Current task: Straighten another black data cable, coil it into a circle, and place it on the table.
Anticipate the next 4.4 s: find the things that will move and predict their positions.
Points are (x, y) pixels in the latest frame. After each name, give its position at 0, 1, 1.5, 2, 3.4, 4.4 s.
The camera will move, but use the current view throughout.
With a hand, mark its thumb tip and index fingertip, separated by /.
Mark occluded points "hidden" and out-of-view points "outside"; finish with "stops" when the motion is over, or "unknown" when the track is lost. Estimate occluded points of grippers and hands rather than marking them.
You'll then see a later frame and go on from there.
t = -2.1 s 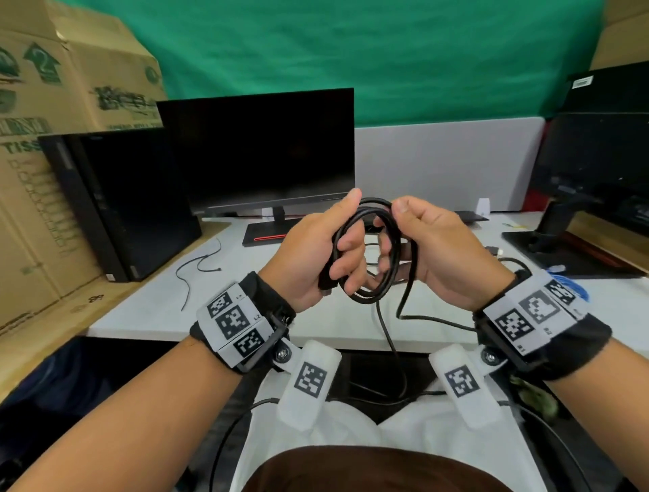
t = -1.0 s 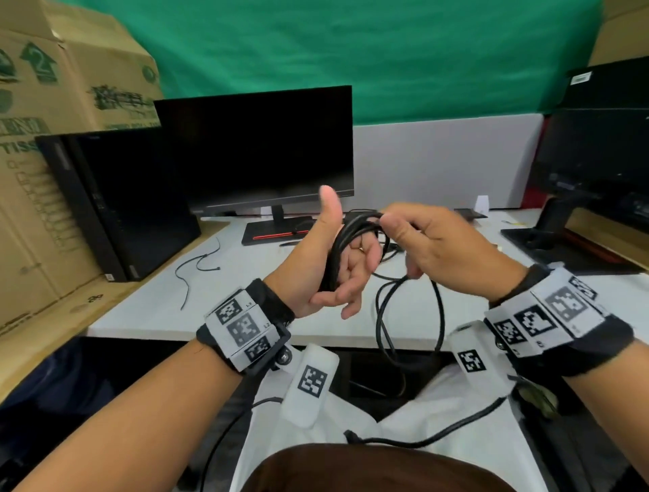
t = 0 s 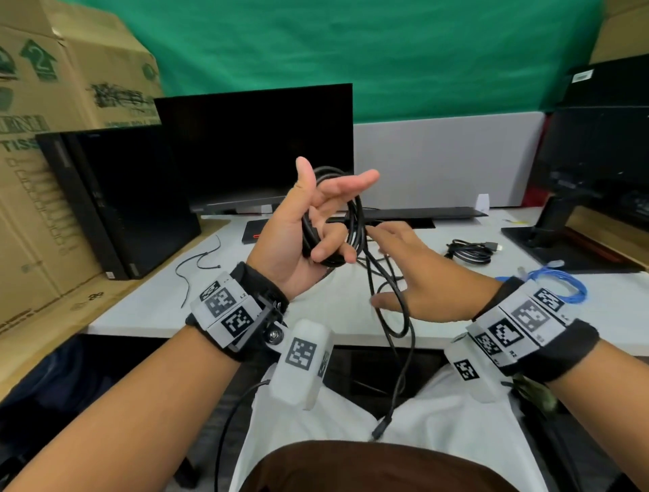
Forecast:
black data cable: (340, 223) (350, 246) (333, 243) (332, 235) (369, 238) (384, 227)
left hand: (305, 165)/(370, 186) (337, 204)/(347, 250) (321, 185)/(360, 213) (365, 243)/(379, 248) (401, 255)/(350, 276) (382, 190)/(369, 243)
right hand: (367, 301)/(356, 227) (452, 217)/(438, 236) (394, 260)/(381, 247) (397, 321)/(372, 341) (407, 200)/(444, 201) (412, 221)/(406, 221)

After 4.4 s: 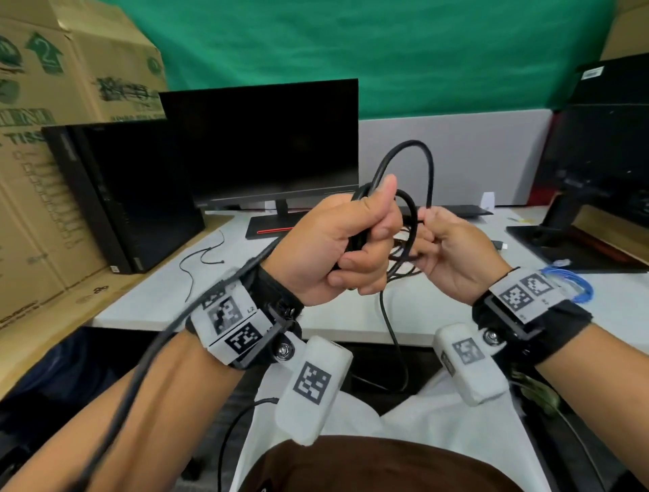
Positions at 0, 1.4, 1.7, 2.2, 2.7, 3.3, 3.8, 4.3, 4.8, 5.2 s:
black data cable: (390, 223) (357, 254) (374, 259) (390, 264) (345, 254) (358, 259) (361, 253) (366, 246) (337, 223) (347, 235)
left hand: (390, 184)/(377, 238) (388, 276)/(353, 294) (393, 232)/(371, 294) (394, 238)/(397, 206) (342, 217)/(338, 232) (370, 228)/(358, 254) (376, 212)/(353, 240) (382, 206)/(358, 227) (331, 172)/(314, 209) (344, 184)/(337, 222)
right hand: (418, 217)/(413, 217) (418, 206)/(422, 225) (387, 221)/(373, 236) (391, 219)/(399, 225) (375, 252)/(387, 243) (351, 271)/(363, 277) (371, 235)/(401, 257) (380, 239)/(429, 256) (410, 177)/(421, 205) (433, 180)/(441, 206)

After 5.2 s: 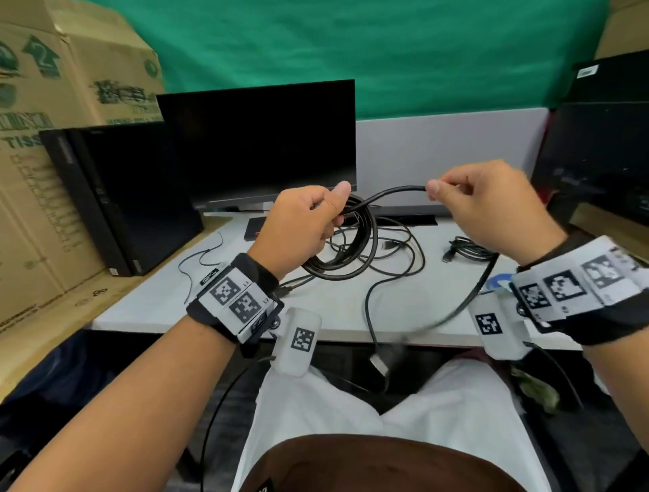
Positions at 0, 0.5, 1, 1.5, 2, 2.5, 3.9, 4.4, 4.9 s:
black data cable: (345, 235) (361, 232) (378, 249) (376, 252) (365, 239) (365, 236) (364, 238) (349, 229) (360, 217)
left hand: (341, 185)/(334, 223) (354, 193)/(353, 218) (361, 230)/(385, 173) (359, 225)/(341, 246) (369, 223)/(365, 235) (380, 220)/(358, 231) (367, 207)/(351, 223) (337, 197)/(330, 213) (331, 180)/(342, 204)
right hand: (429, 180)/(437, 206) (390, 204)/(380, 241) (375, 229)/(384, 254) (388, 246)/(390, 216) (361, 262)/(364, 260) (373, 234)/(417, 255) (415, 174)/(424, 200) (419, 170)/(411, 196) (397, 214)/(393, 240)

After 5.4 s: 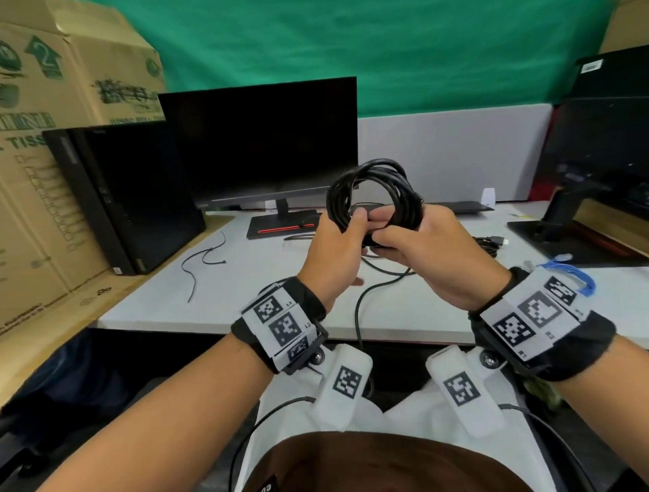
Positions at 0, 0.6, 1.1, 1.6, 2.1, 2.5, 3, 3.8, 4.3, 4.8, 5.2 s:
black data cable: (374, 201) (379, 251) (357, 220) (360, 250) (355, 240) (342, 246) (380, 227) (371, 242) (370, 236) (378, 240) (378, 257)
left hand: (358, 206)/(365, 210) (383, 225)/(381, 213) (351, 200)/(343, 192) (380, 227)/(385, 216) (370, 208)/(374, 209) (351, 212)/(350, 223) (356, 205)/(365, 218) (364, 216)/(359, 208) (390, 222)/(384, 197) (363, 186)/(362, 223) (352, 207)/(376, 239)
right hand: (375, 232)/(364, 224) (388, 254)/(371, 218) (359, 249)/(348, 235) (371, 250)/(420, 275) (377, 219)/(417, 235) (384, 240)/(392, 263) (376, 227)/(364, 230) (379, 247)/(371, 236) (380, 237)/(391, 253) (402, 199)/(395, 220) (403, 204)/(379, 222)

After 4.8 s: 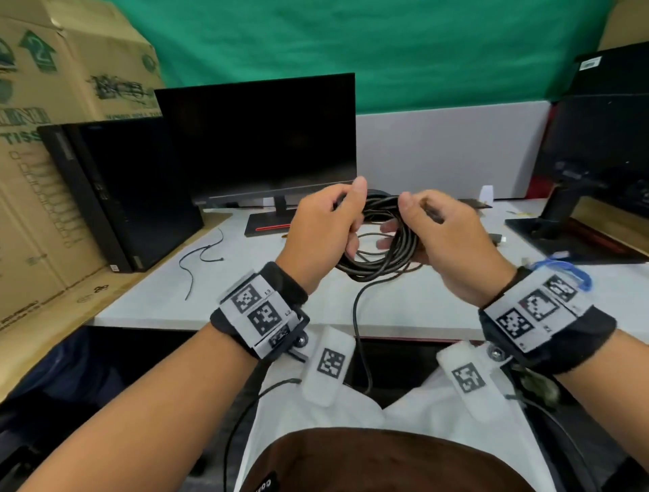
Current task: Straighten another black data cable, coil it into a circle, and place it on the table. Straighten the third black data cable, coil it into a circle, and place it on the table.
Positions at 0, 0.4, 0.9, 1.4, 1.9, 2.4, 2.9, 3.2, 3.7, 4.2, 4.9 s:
black data cable: (376, 236) (376, 254) (400, 260) (432, 244) (485, 203) (468, 214) (470, 216) (470, 216) (470, 216) (470, 216) hidden
black data cable: (358, 296) (358, 296) (358, 296) (358, 296) (358, 296) (358, 296) (372, 198) (368, 147) (373, 132) (357, 114) (434, 206)
left hand: (361, 183)/(360, 219) (350, 204)/(374, 236) (383, 206)/(389, 250) (410, 211)/(424, 239) (448, 244)/(441, 240) (429, 246)/(436, 249) (348, 252)/(334, 245) (325, 217)/(329, 224) (354, 230)/(339, 233) (365, 176)/(365, 196) (374, 208)/(359, 176)
right hand: (400, 195)/(393, 216) (401, 201)/(377, 219) (422, 234)/(422, 249) (451, 232)/(443, 235) (499, 210)/(496, 208) (475, 214)/(477, 217) (410, 245)/(416, 244) (419, 170)/(414, 173) (445, 143)/(440, 142) (415, 127)/(417, 130) (444, 192)/(448, 211)

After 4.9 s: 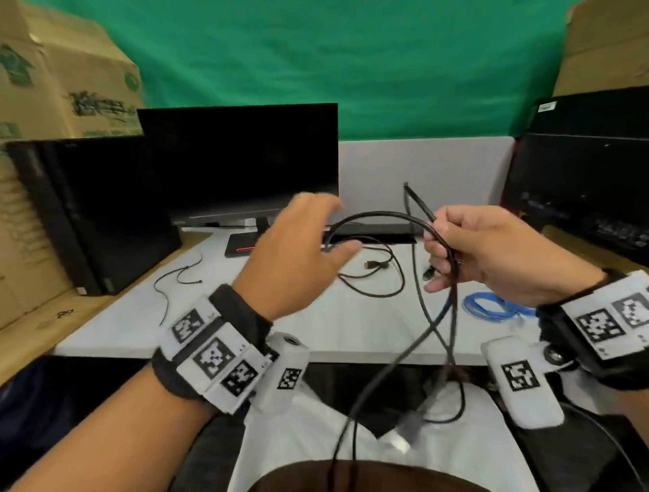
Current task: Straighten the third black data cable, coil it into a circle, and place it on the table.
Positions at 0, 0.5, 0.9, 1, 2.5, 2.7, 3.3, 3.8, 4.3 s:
black data cable: (426, 264) (420, 260) (407, 234) (405, 245) (355, 258) (375, 256) (373, 278) (363, 276) (314, 274)
left hand: (360, 239)/(344, 206) (332, 193)/(316, 246) (374, 226)/(349, 272) (386, 215)/(356, 276) (313, 196)/(405, 289) (387, 244)/(391, 309) (341, 203)/(375, 272) (376, 231)/(351, 272) (337, 200)/(338, 238)
right hand: (425, 224)/(429, 244) (422, 228)/(404, 227) (439, 217)/(409, 202) (424, 242)/(385, 218) (411, 237)/(390, 241) (418, 237)/(403, 247) (399, 235)/(373, 238) (396, 243)/(371, 238) (348, 392)/(352, 387)

